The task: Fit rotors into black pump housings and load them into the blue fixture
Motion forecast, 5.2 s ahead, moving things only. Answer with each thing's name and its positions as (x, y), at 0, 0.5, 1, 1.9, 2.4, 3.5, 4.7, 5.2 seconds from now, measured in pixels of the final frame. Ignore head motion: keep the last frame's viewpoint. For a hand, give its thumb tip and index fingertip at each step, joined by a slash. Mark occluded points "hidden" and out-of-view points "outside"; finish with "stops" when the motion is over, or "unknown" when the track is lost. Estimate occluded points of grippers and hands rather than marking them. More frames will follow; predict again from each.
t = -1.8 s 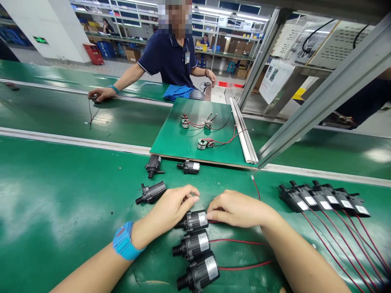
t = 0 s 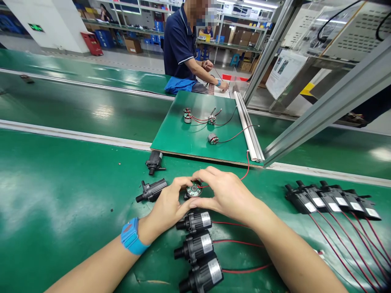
black pump housing: (203, 275) (203, 275) (203, 275) (203, 275) (203, 275) (203, 275) (197, 223) (253, 209)
black pump housing: (196, 247) (196, 247) (196, 247) (196, 247) (196, 247) (196, 247) (209, 208) (265, 200)
black pump housing: (196, 221) (196, 221) (196, 221) (196, 221) (196, 221) (196, 221) (222, 200) (277, 200)
black pump housing: (192, 192) (193, 185) (195, 206) (195, 206) (195, 206) (195, 206) (233, 192) (290, 197)
black pump housing: (153, 190) (153, 190) (156, 183) (181, 174) (184, 180) (192, 182) (247, 191) (304, 198)
rotor with red wire: (213, 139) (213, 139) (213, 138) (212, 146) (189, 175) hidden hidden hidden
left hand: (197, 198)/(194, 185) (197, 189)/(201, 180) (172, 189)/(167, 175) (195, 180)/(188, 170) (197, 186)/(190, 160) (202, 183)/(202, 176) (190, 216)/(205, 218) (250, 207)/(258, 208)
right hand: (191, 205)/(193, 181) (205, 185)/(205, 180) (216, 153)/(211, 140) (213, 152)/(211, 141) (192, 183)/(191, 171) (227, 178)/(227, 180) outside outside/(302, 292)

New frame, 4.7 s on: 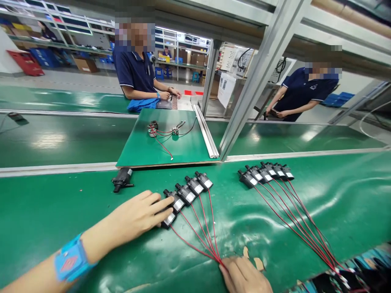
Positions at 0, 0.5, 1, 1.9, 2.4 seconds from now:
black pump housing: (166, 218) (213, 195) (219, 184) stops
black pump housing: (175, 202) (220, 185) (226, 178) stops
black pump housing: (186, 194) (228, 182) (234, 176) stops
black pump housing: (194, 186) (236, 178) (241, 172) stops
black pump housing: (204, 181) (245, 176) (249, 171) stops
black pump housing: (122, 178) (122, 178) (122, 178) (162, 209) (171, 223)
rotor with red wire: (175, 131) (175, 131) (175, 131) (177, 137) (171, 218)
left hand: (160, 214)/(174, 213) (210, 193)/(216, 193) (187, 180)/(184, 168) (165, 217)/(165, 198) (177, 229)/(168, 197)
right hand: (228, 263)/(223, 263) (264, 255)/(256, 246) (252, 220)/(251, 205) (176, 145)/(173, 134) (170, 232)/(160, 208)

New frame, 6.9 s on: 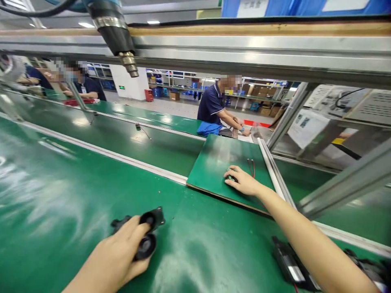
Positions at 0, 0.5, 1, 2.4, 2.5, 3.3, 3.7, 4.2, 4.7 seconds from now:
black pump housing: hidden (186, 218) (211, 247) outside (263, 288) (262, 291) stops
black pump housing: hidden (192, 207) (241, 225) (241, 225) (241, 225) (224, 234) (229, 246) (230, 249) (228, 236)
rotor with red wire: hidden (233, 170) (264, 201) outside hidden hidden hidden hidden hidden
rotor with red wire: hidden (242, 185) (242, 185) (242, 185) (242, 185) (241, 185) (240, 231) (231, 247) hidden
right hand: (227, 180)/(224, 176) (233, 171)/(232, 167) (275, 208)/(265, 192) outside outside/(247, 292) (250, 192)/(242, 180) (246, 243)/(243, 221) (235, 267)/(234, 238) (234, 255)/(233, 235)

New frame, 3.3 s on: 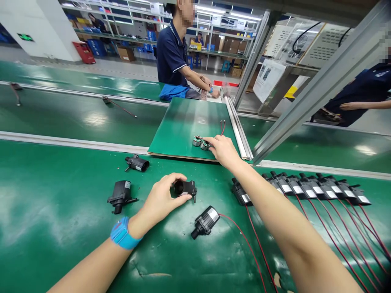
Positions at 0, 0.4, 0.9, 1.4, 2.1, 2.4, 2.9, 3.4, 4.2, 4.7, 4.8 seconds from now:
black pump housing: (185, 189) (190, 196) (190, 198) (189, 189) (199, 214) stops
black pump housing: (137, 164) (137, 164) (137, 164) (137, 164) (137, 164) (163, 174) (185, 188) (187, 190) (197, 198) stops
black pump housing: (121, 195) (121, 195) (121, 195) (121, 195) (121, 195) (121, 195) (121, 195) (121, 195) (121, 195) (155, 178) (160, 177)
rotor with red wire: (205, 144) (199, 182) (193, 196) hidden hidden hidden hidden hidden hidden hidden hidden
rotor with red wire: (197, 141) (197, 141) (197, 141) (197, 141) (197, 141) (197, 141) (188, 184) (188, 187) hidden hidden hidden
left hand: (189, 195)/(186, 181) (195, 204)/(193, 187) (196, 206)/(188, 183) (192, 197)/(198, 194) (138, 169)/(147, 157) (167, 179)/(165, 168) (192, 193)/(187, 175) (192, 197)/(186, 181) (176, 185)/(172, 182) (159, 181)/(157, 167) (166, 180)/(162, 167)
right hand: (212, 148)/(204, 139) (202, 189)/(199, 173) (193, 210)/(193, 188) (193, 202)/(194, 187) (204, 150)/(199, 137) (198, 144)/(196, 136) (189, 193)/(188, 177) (182, 202)/(187, 180) (202, 174)/(207, 178) (185, 122)/(190, 115) (186, 121)/(189, 118)

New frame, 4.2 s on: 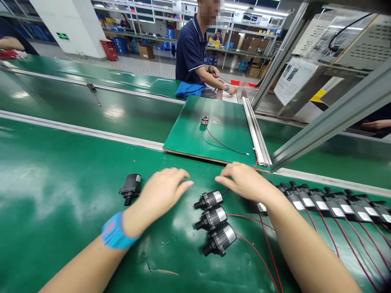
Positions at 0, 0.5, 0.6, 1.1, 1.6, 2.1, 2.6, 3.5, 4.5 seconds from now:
black pump housing: (221, 239) (221, 239) (221, 239) (221, 239) (221, 239) (221, 239) (221, 239) (219, 236) (197, 205)
black pump housing: (212, 218) (212, 218) (212, 218) (212, 218) (212, 218) (212, 218) (212, 218) (219, 215) (207, 205)
black pump housing: (210, 199) (210, 199) (210, 199) (210, 199) (210, 199) (210, 199) (210, 199) (215, 197) (217, 198)
black pump housing: (131, 187) (168, 173) (173, 173) (176, 176) (180, 179) (179, 177) (199, 172) (210, 185) (230, 192)
rotor with red wire: (205, 120) (203, 119) (202, 119) (175, 166) (179, 172) hidden hidden hidden hidden
left hand: (191, 184)/(186, 180) (174, 177)/(173, 163) (181, 178)/(177, 164) (186, 181)/(178, 160) (187, 183)/(177, 161) (182, 182)/(186, 178) (206, 172)/(207, 163) (227, 246)/(220, 191) (186, 214)/(205, 209)
right hand: (217, 176)/(221, 180) (202, 120)/(207, 113) (203, 119)/(206, 116) (181, 175)/(179, 161) (181, 184)/(183, 168) (177, 187)/(180, 173) (218, 187)/(221, 161) (242, 173)/(242, 179) outside/(225, 281)

